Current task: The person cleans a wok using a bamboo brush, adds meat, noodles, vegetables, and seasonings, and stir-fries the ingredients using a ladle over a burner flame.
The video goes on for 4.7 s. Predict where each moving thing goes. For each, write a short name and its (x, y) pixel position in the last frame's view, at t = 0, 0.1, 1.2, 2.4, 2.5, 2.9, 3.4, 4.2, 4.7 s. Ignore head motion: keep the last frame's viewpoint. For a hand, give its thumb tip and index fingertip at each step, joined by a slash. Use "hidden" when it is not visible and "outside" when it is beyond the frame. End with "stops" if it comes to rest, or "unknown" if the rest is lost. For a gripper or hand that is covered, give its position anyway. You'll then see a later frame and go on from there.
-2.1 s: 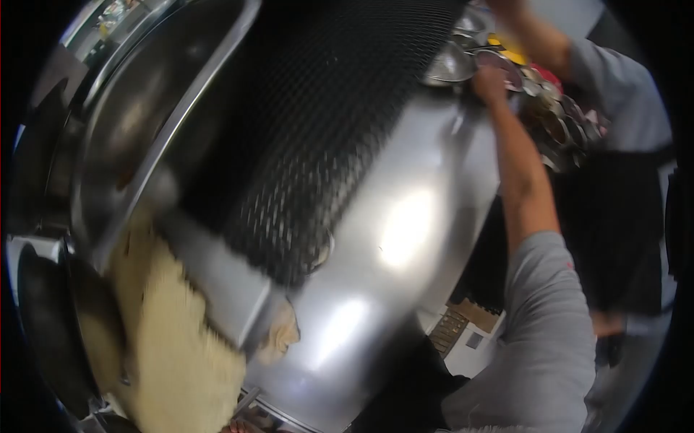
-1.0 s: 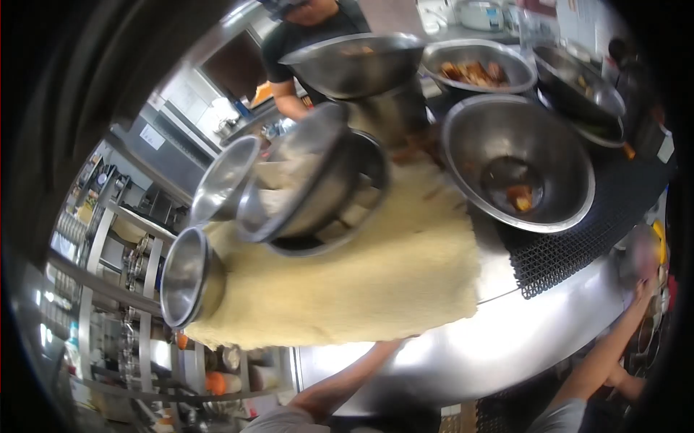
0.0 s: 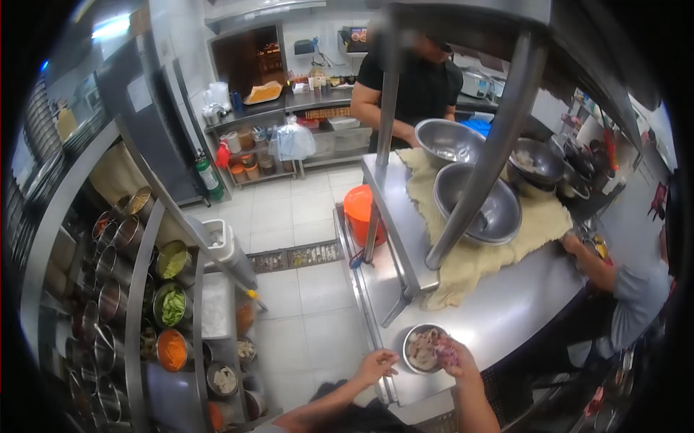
handful of chopped red onion: (447, 353) (449, 356) (450, 376) (441, 368) (442, 369) (437, 381) (425, 382) (427, 375) (428, 373)
left hand: (396, 358)/(397, 358) (382, 353)/(383, 354) (378, 277)/(372, 277) (376, 278)/(368, 276) (376, 277)/(368, 274) (375, 278)/(368, 275) (376, 278)/(370, 276) (376, 277)/(370, 277) (375, 275)/(370, 270)
right hand: (445, 340)/(444, 338) (449, 339)/(444, 338) (457, 351)/(449, 348) (441, 343)/(442, 339) (440, 346)/(441, 342) (436, 359)/(439, 356) (429, 358)/(430, 355) (428, 350)/(426, 345) (424, 342)/(427, 338)

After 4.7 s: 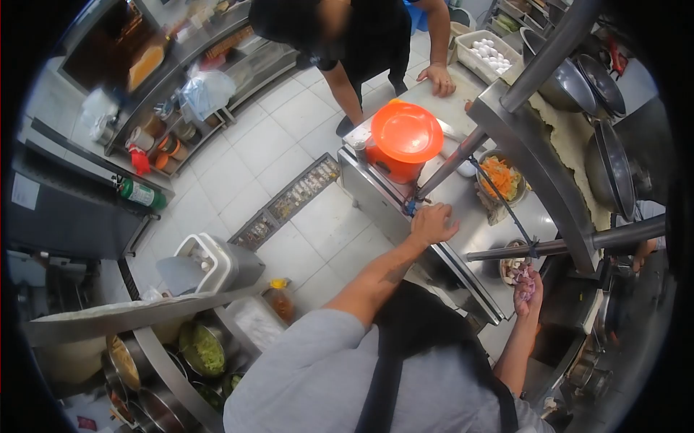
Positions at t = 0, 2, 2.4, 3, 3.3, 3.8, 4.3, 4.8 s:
handful of chopped red onion: (525, 285) outside outside hidden hidden hidden hidden hidden

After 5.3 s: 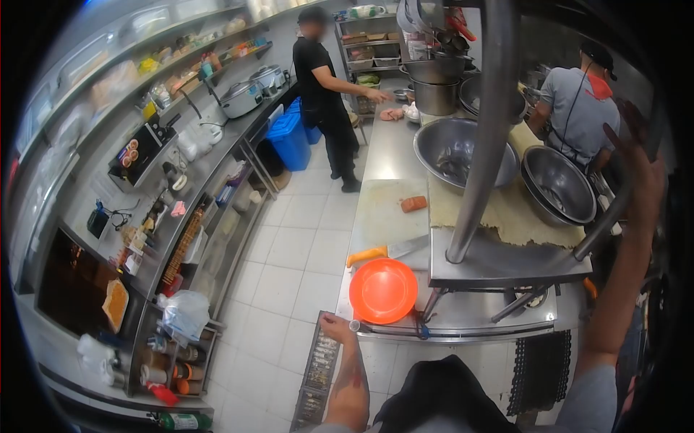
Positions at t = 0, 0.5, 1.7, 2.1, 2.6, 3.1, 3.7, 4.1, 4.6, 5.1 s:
left hand: (327, 314)/(326, 314) (328, 315)/(329, 315) (329, 314)/(328, 315) (328, 314)/(327, 314) (329, 314)/(328, 315) (329, 314)/(329, 315) (443, 387)/(444, 384) (459, 400)/(459, 393) (581, 395)/(566, 396) (606, 335)/(598, 337)
right hand: (633, 135)/(631, 106) (631, 145)/(627, 102) (634, 148)/(636, 114) (632, 135)/(634, 109) (636, 137)/(634, 108) (639, 139)/(632, 106) (641, 222)/(647, 193) (608, 313)/(611, 297) (616, 369)/(616, 363) unknown

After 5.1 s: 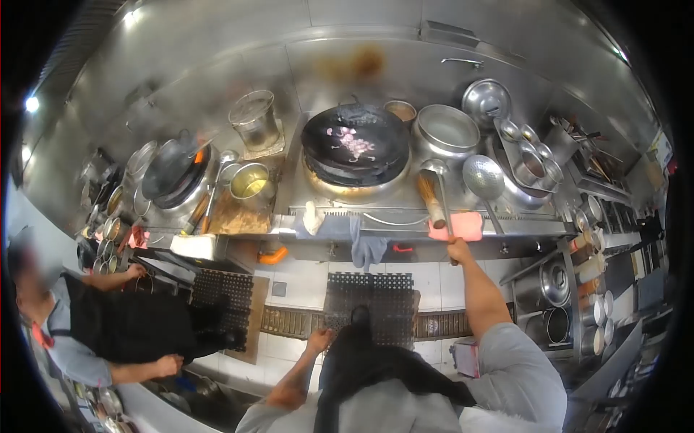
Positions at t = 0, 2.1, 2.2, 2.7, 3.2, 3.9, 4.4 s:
small steel bowl: outside outside outside outside (340, 153) (335, 132) outside
raw meat pieces: outside outside outside outside (328, 164) (358, 142) (358, 142)
long steel ladle with wooden handle: (444, 201) hidden (316, 244) (333, 244) (407, 129) (419, 81) (359, 199)
left hand: (334, 328)/(333, 333) (318, 424)/(322, 422) outside outside (336, 158)/(335, 170) (338, 138)/(333, 131) outside
right hand: (442, 248)/(448, 244) (363, 198)/(373, 180) (329, 237)/(334, 210) (366, 233)/(364, 210) (419, 183)/(417, 181) (432, 151)/(422, 148) (348, 174)/(334, 186)

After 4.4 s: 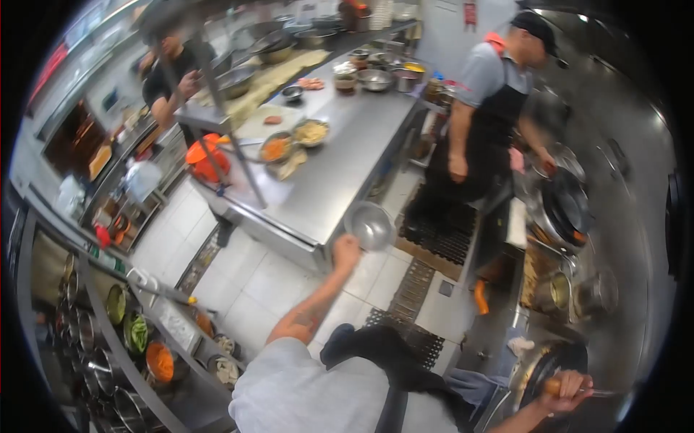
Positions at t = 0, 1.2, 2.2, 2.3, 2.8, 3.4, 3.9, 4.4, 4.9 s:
raw meat pieces: (555, 393) (555, 393) (555, 393) (555, 393) (555, 393) (569, 391) (581, 388) (554, 390) (554, 390)
long steel ladle with wooden handle: (594, 393) outside hidden hidden (565, 423) (569, 428) (556, 421) outside outside
black wok: (558, 371) (558, 371) (558, 371) (558, 371) (554, 384) (556, 388) (554, 384) (558, 391) (558, 391)
left hand: (357, 238)/(357, 245) (403, 363)/(407, 362) (551, 401)/(549, 401) (553, 409)/(557, 406) (550, 404)/(550, 401) (547, 398)/(547, 397) (531, 400)/(532, 398) outside (421, 431)/outside
right hand: (590, 387)/(591, 378) outside unknown

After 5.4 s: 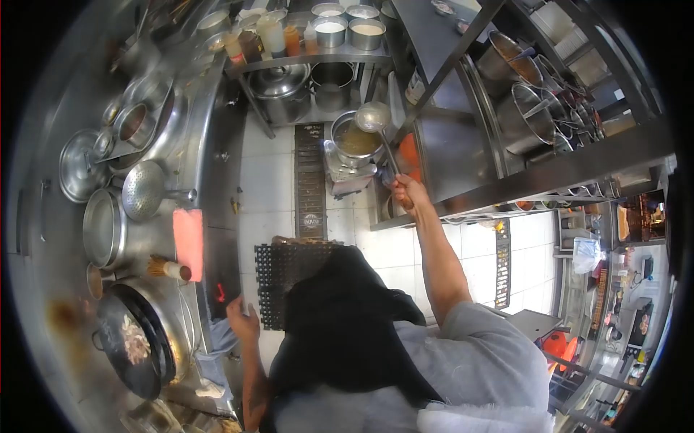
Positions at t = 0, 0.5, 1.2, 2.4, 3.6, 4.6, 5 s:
long steel ladle with wooden handle: (386, 146) (281, 172) (103, 337) (96, 125) (114, 304) (136, 63) (133, 43)
black wok: (128, 340) (128, 340) (128, 340) (123, 343) (131, 344) (106, 321) (98, 308)
left hand: (249, 306)/(241, 296) (211, 321)/(201, 314) (212, 411)/(203, 412) (136, 344)/(135, 348) (140, 348)/(147, 355) (98, 283)/(92, 294) (88, 249)/(81, 260)
right hand: (398, 174)/(397, 178) (344, 202)/(340, 199) (124, 337)/(123, 323) (113, 138)/(114, 135) (140, 283)/(125, 283) (159, 48)/(160, 49) (160, 29)/(161, 31)

